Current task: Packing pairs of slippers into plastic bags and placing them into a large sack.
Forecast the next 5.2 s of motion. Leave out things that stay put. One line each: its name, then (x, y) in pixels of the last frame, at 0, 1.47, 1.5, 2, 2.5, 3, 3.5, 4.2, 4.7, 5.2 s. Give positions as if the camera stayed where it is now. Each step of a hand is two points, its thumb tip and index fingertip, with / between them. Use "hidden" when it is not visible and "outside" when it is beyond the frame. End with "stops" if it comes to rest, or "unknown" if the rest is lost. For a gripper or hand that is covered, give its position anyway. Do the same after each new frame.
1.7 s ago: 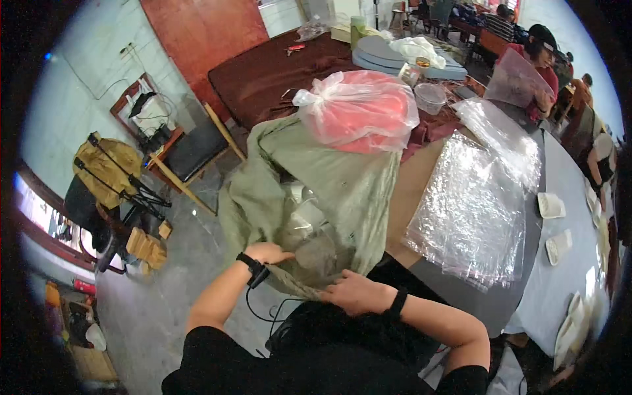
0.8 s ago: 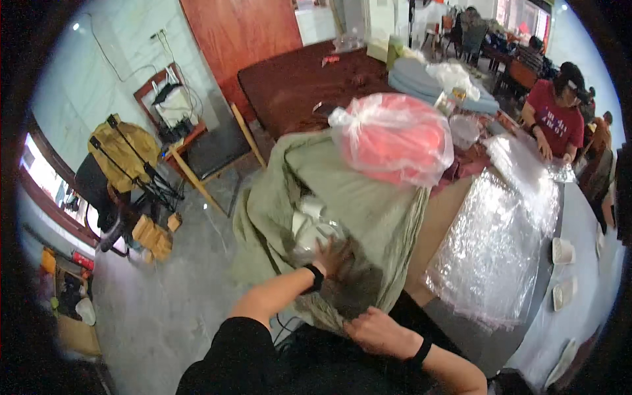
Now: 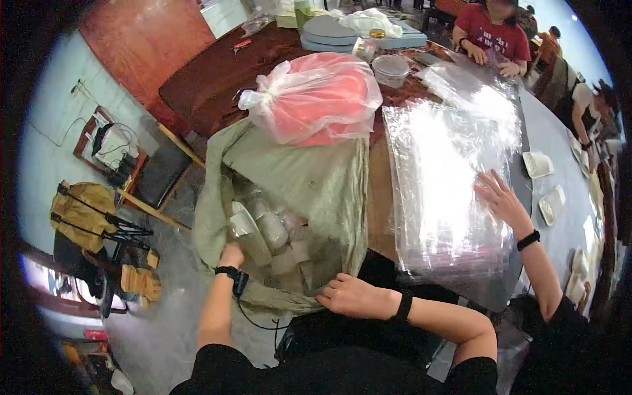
pair of white slippers: (545, 184) (545, 184) (545, 184) (545, 184) (545, 184) (545, 184) (537, 184) (536, 214) (533, 225) (526, 220)
stack of clear plastic bags: (449, 193) (449, 193) (449, 193) (444, 190) (461, 192) (473, 199) stops
large green woven sack: (286, 217) (324, 195) stops
white slippers wrapped in clear plastic: (255, 229) (392, 303) stops
left hand: (242, 254)/(241, 244) (326, 220)/(330, 202) (339, 219)/(345, 197) (405, 148)/(384, 128) (429, 167)/(424, 115) (417, 225)/(433, 193) (416, 237)/(432, 207) (424, 231)/(434, 199) (431, 243)/(459, 217) (424, 255)/(450, 245)
right hand: (336, 303)/(330, 298) (417, 246)/(426, 211) (434, 233)/(447, 197) (497, 178)/(513, 165) (486, 201)/(497, 175) (536, 199)/(548, 184) (536, 180)/(547, 172) (547, 206)/(543, 205) (543, 242)/(542, 232) (522, 220)/(521, 216)

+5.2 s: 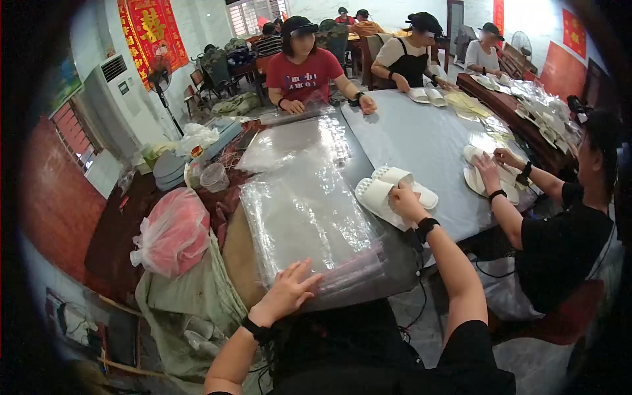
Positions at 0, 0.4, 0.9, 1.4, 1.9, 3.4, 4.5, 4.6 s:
pair of white slippers: (393, 197) (416, 210) (419, 206) (380, 281) (369, 272) (338, 213) (342, 218) (342, 218)
clear plastic bag: (308, 225) (308, 225) (308, 225) (306, 224) (319, 223) (330, 238) (327, 230) (327, 230)
left hand: (311, 295)/(322, 275) (315, 297)/(327, 276) (303, 280)/(312, 254) (299, 264)/(318, 231) (319, 281)/(342, 246) (297, 292)/(324, 277) (299, 271)/(297, 249) (298, 271)/(297, 245)
right hand: (391, 199)/(388, 197) (408, 210)/(408, 210) (410, 211)/(411, 211) (400, 297)/(384, 279) (355, 275)/(359, 270) (387, 290)/(373, 279) (389, 246)/(388, 238) (389, 246)/(388, 236)

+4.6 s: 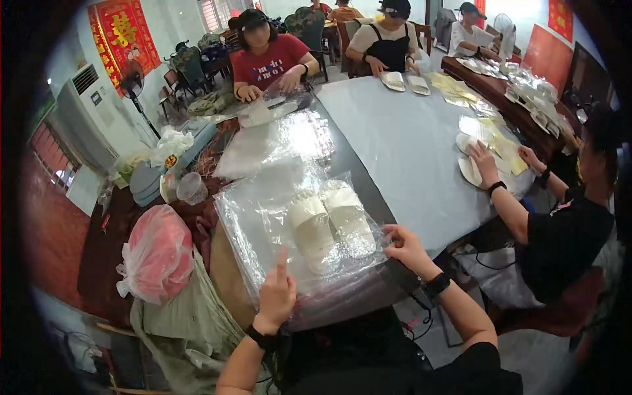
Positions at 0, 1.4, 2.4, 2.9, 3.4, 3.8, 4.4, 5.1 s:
pair of white slippers: (332, 224) (197, 291) (164, 349) (197, 352) (196, 350) hidden hidden hidden
clear plastic bag: (316, 233) (176, 291) (165, 349) (199, 351) (196, 350) hidden hidden hidden
left hand: (290, 283)/(286, 257) (150, 322)/(142, 307) (179, 358)/(167, 351) (232, 338)/(220, 329) (225, 326)/(216, 317) (223, 322)/(218, 309) (198, 336)/(195, 322) (259, 345)/(264, 336)
right hand: (384, 248)/(382, 238) (346, 289)/(336, 269) (365, 277)/(353, 263) (371, 276)/(361, 260) (362, 285)/(352, 267) (354, 289)/(344, 270) (338, 288)/(327, 270) (352, 271)/(348, 264)

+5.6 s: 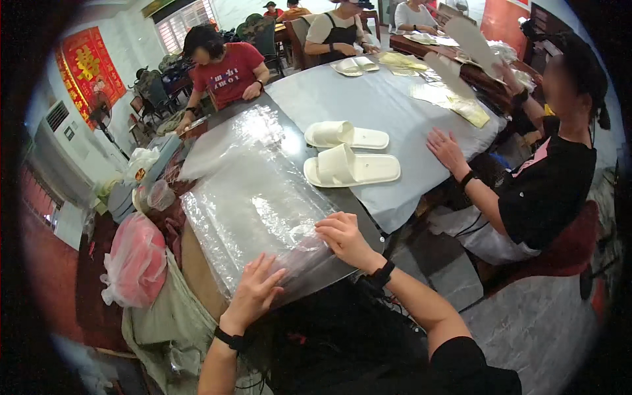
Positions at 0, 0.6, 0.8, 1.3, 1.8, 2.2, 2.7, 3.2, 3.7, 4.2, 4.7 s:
pair of white slippers: (350, 154) (350, 154) (350, 154) (345, 156) (342, 160) (369, 160) (344, 262) (313, 239) (293, 214) (283, 208) (283, 213)
clear plastic bag: (259, 222) (258, 224) (257, 222) (263, 222) (256, 221) (263, 218) (254, 217) (272, 221) (279, 227) (287, 227) (289, 234)
left hand: (278, 290)/(285, 270) (261, 281)/(271, 264) (256, 279)/(262, 260) (257, 285)/(262, 263) (261, 287)/(262, 266) (263, 276)/(263, 245) (291, 273)/(284, 237) (305, 283)/(317, 248) (301, 287)/(324, 257) (282, 287)/(289, 259) (269, 288)/(279, 268)
right hand: (322, 238)/(317, 232) (314, 261)/(306, 257) (317, 256)/(306, 252) (359, 163)/(348, 158) (346, 160)/(343, 160) (384, 160)/(373, 151) (368, 269)/(346, 261) (317, 248)/(315, 242) (294, 214)/(292, 207) (282, 222)/(274, 211) (360, 258)/(343, 251)

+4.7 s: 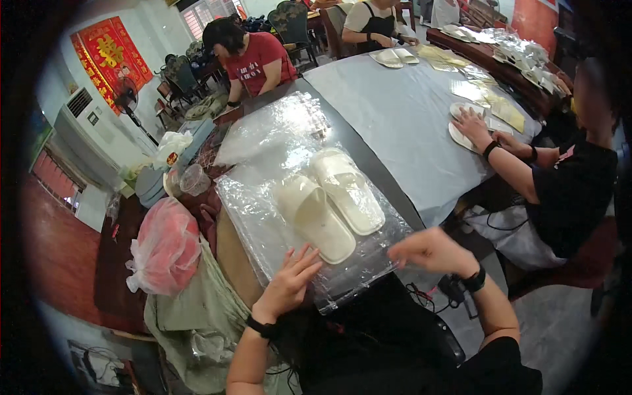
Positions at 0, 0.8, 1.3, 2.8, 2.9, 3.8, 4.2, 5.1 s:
pair of white slippers: (331, 204) (334, 207) (335, 210) (220, 285) (202, 307) (221, 338) (229, 345) (211, 344)
clear plastic bag: (334, 225) (321, 214) (321, 217) (209, 291) (188, 311) (222, 336) (229, 345) (213, 343)
left hand: (310, 279)/(323, 260) (308, 284)/(312, 278) (301, 268)/(296, 266) (184, 300)/(195, 294) (162, 324)/(173, 318) (250, 333)/(239, 322) (263, 342)/(252, 331) (262, 351)/(251, 335)
right hand: (406, 254)/(391, 247) (403, 222)/(401, 220) (395, 216)/(392, 213) (369, 227)/(363, 224) (369, 227)/(362, 225) (376, 221)/(370, 221) (370, 232)/(362, 230) (375, 228)/(367, 227)

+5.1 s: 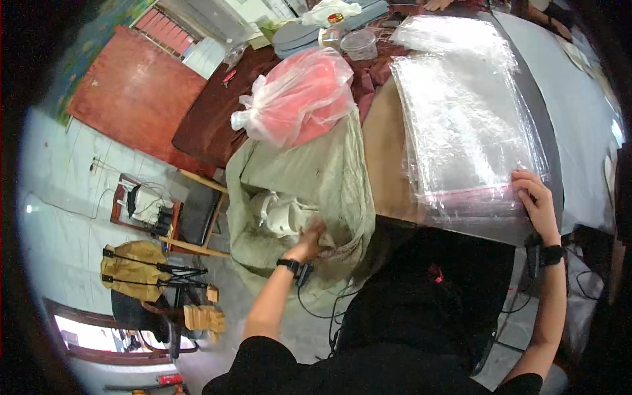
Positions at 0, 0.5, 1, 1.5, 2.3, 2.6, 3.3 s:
clear plastic bag: (466, 138) (466, 138) (477, 138) (481, 138) (480, 144) (483, 140) (476, 81)
left hand: (330, 246)/(329, 224) (299, 247)/(302, 237) (446, 216)/(467, 176) (469, 227)/(482, 185) (473, 233)/(488, 193) (479, 232)/(488, 186) (475, 242)/(488, 229)
right hand: (527, 197)/(523, 190) (516, 190)/(515, 185) (536, 175)/(537, 172) (555, 178)/(564, 171) (537, 184)/(534, 186) (544, 183)/(541, 177) (510, 173)/(500, 169)

